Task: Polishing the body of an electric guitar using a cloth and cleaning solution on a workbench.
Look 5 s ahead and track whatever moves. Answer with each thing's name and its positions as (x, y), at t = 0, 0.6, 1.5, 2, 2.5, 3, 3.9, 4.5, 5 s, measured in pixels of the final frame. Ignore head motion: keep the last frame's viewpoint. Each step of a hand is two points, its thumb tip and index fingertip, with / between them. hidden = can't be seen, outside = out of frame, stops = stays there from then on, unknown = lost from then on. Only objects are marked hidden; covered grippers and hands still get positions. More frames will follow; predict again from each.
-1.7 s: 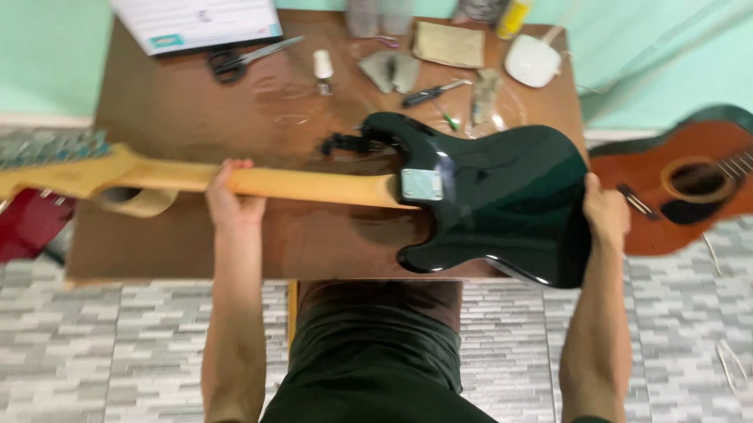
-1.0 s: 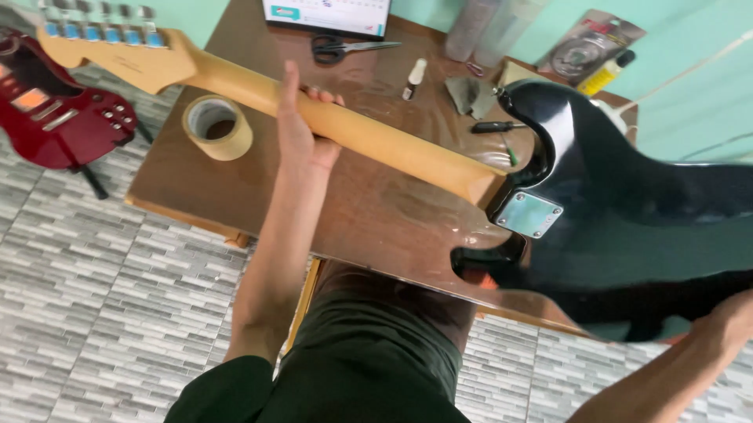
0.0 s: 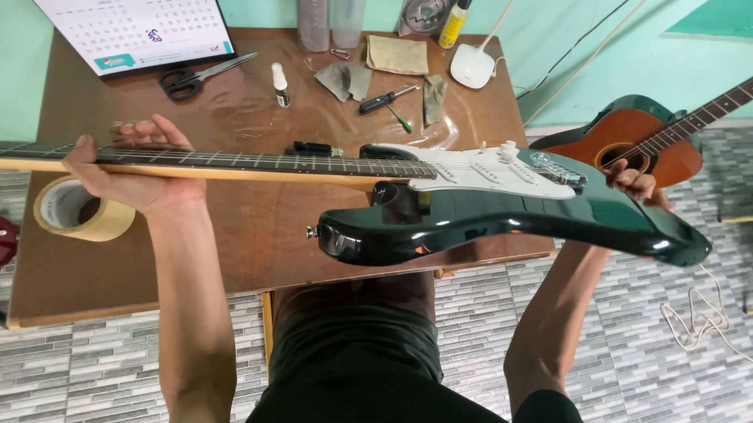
black electric guitar with white pickguard: (453, 188) (446, 173) (456, 164) (433, 157) (435, 146) (427, 167) (414, 180) (410, 178) (408, 176)
left hand: (86, 139)/(119, 144) (115, 108)/(135, 124) (168, 125)/(175, 134) (113, 141)/(125, 159) (174, 132)/(158, 115) (211, 164)/(197, 157) (201, 175)/(198, 167) (208, 172)/(197, 162) (208, 172)/(197, 163)
right hand: (661, 244)/(673, 206) (629, 182)/(625, 150) (668, 164)/(683, 150) (656, 176)/(645, 145) (577, 119)/(582, 142) (540, 141)/(552, 156) (523, 150)/(528, 156) (518, 139)/(525, 144) (520, 134)/(525, 142)

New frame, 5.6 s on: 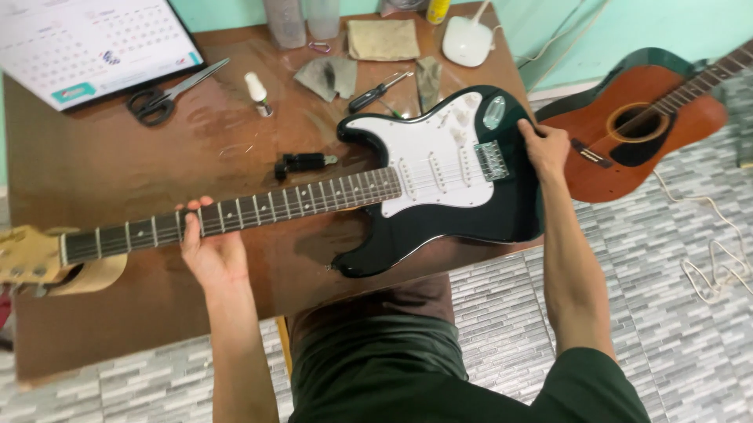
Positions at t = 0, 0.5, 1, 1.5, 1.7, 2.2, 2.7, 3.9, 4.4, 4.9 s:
black electric guitar with white pickguard: (407, 183) (387, 177) (409, 170) (407, 171) (399, 178) (404, 179) stops
roll of beige masking tape: (87, 270) (87, 270) (86, 263) (80, 253) (68, 267) (64, 257) (83, 263) stops
left hand: (189, 211)/(177, 204) (136, 281)/(81, 310) (123, 252)/(48, 276) (128, 243)/(44, 272) (115, 244)/(27, 284) (105, 251)/(39, 270) (208, 277)/(187, 275) (220, 273)/(214, 275) (222, 274)/(216, 275) (287, 255)/(285, 256)
right hand: (520, 119)/(529, 125) (382, 170)/(388, 142) (320, 201)/(312, 175) (313, 205)/(307, 177) (313, 204)/(297, 180) (324, 192)/(310, 179) (381, 217)/(388, 172) (456, 129)/(472, 128) (460, 132)/(468, 125) (459, 130)/(464, 124)

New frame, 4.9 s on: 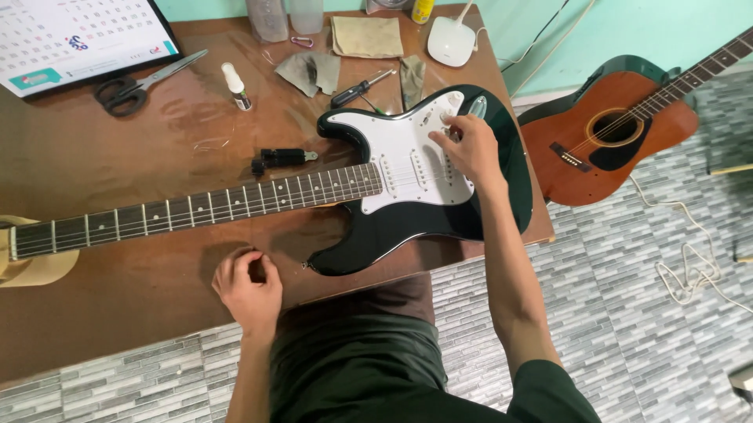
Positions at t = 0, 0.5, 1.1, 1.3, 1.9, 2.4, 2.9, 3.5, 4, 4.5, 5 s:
right hand: (440, 133)/(444, 128) (438, 118)/(427, 114) (436, 113)/(437, 102) (433, 115)/(427, 109) (447, 114)/(451, 108) (442, 116)/(454, 108) (442, 112)/(454, 112) (458, 103)/(458, 101) (450, 93)/(456, 96) (453, 94)/(457, 92) (468, 144)/(466, 135)

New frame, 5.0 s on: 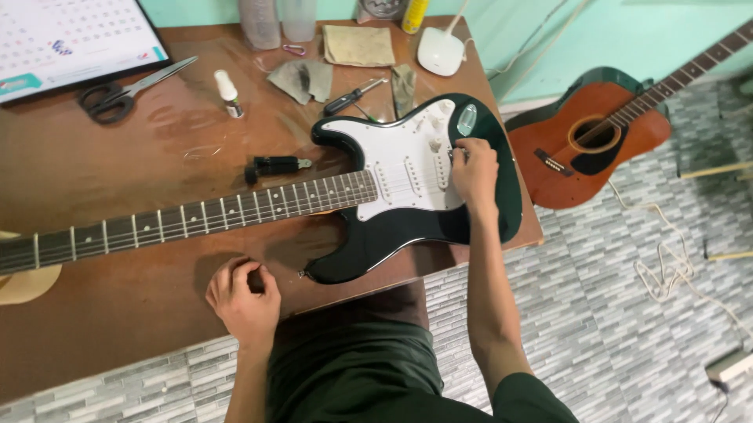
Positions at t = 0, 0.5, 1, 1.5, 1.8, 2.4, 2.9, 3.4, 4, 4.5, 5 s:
left hand: (257, 269)/(256, 268) (257, 268)/(260, 267) (259, 266)/(261, 267) (259, 266)/(261, 267) (258, 267)/(260, 267) (340, 280)/(321, 256) (348, 287)/(319, 255) stops
right hand: (460, 149)/(458, 140) (448, 103)/(449, 106) (443, 121)/(442, 123) (432, 140)/(437, 135) (433, 140)/(436, 136) (432, 139)/(444, 146) (439, 136)/(444, 135) (436, 148)/(431, 136) (427, 134)/(450, 153) stops

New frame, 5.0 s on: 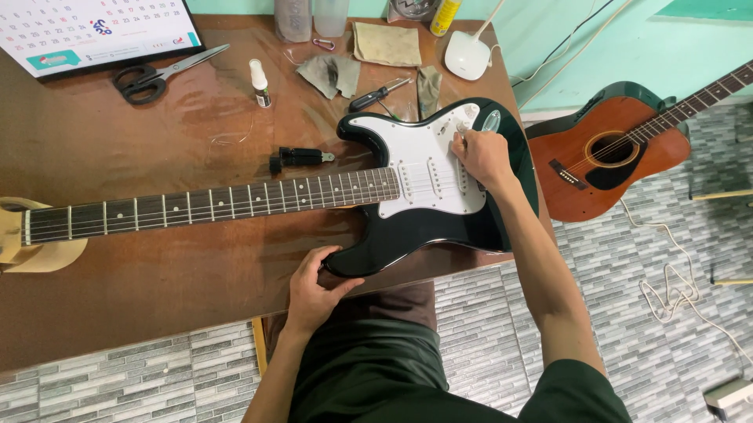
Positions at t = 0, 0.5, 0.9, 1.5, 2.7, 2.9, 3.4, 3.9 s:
small green-handled screwdriver: (388, 110) (388, 110) (388, 110) (388, 110) (385, 111) (405, 117) (502, 150) (493, 148)
white guitar control knob: (459, 142) (459, 141) (460, 141) (458, 141) hidden hidden (477, 140) (465, 145)
left hand: (363, 280)/(336, 248) (363, 279)/(337, 248) (364, 279)/(337, 248) (363, 278)/(337, 248) (362, 280)/(336, 249) (364, 283)/(335, 244) (446, 170)/(453, 162) (457, 146)/(465, 140)
right hand: (455, 135)/(470, 153) (457, 134)/(472, 153) (457, 135)/(473, 154) (460, 135)/(472, 155) (393, 107)/(392, 110) (409, 100)/(408, 97) (504, 150)/(499, 144) (497, 148)/(488, 143)

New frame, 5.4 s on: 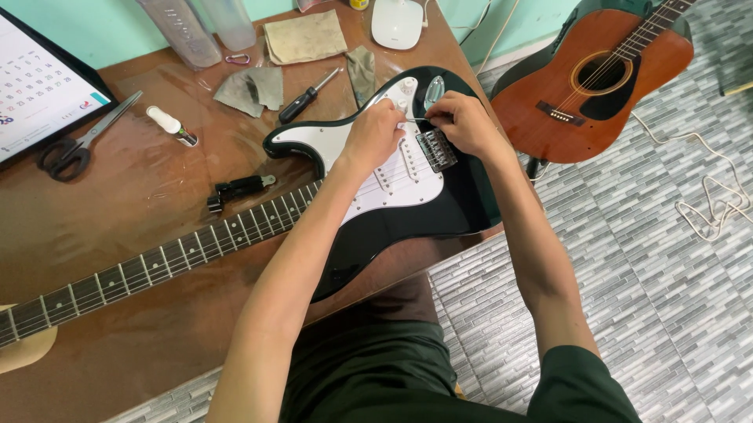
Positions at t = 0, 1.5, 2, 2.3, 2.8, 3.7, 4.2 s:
small green-handled screwdriver: (424, 119) (423, 123) (423, 123) (424, 120) (427, 114) (337, 95) (337, 95)
white guitar control knob: (399, 125) (401, 126) (401, 127) (401, 125) (405, 115) (319, 137) (333, 152)
left hand: (400, 132)/(404, 122) (398, 132)/(400, 126) (400, 131)/(400, 126) (399, 132)/(400, 124) (406, 118)/(405, 115) (325, 141)/(329, 130) (347, 155)/(347, 142)
right hand: (433, 119)/(428, 115) (429, 121)/(422, 119) (428, 120)/(421, 119) (431, 120)/(425, 118) (443, 115)/(434, 113) (366, 76)/(358, 83) (402, 121)/(408, 129)

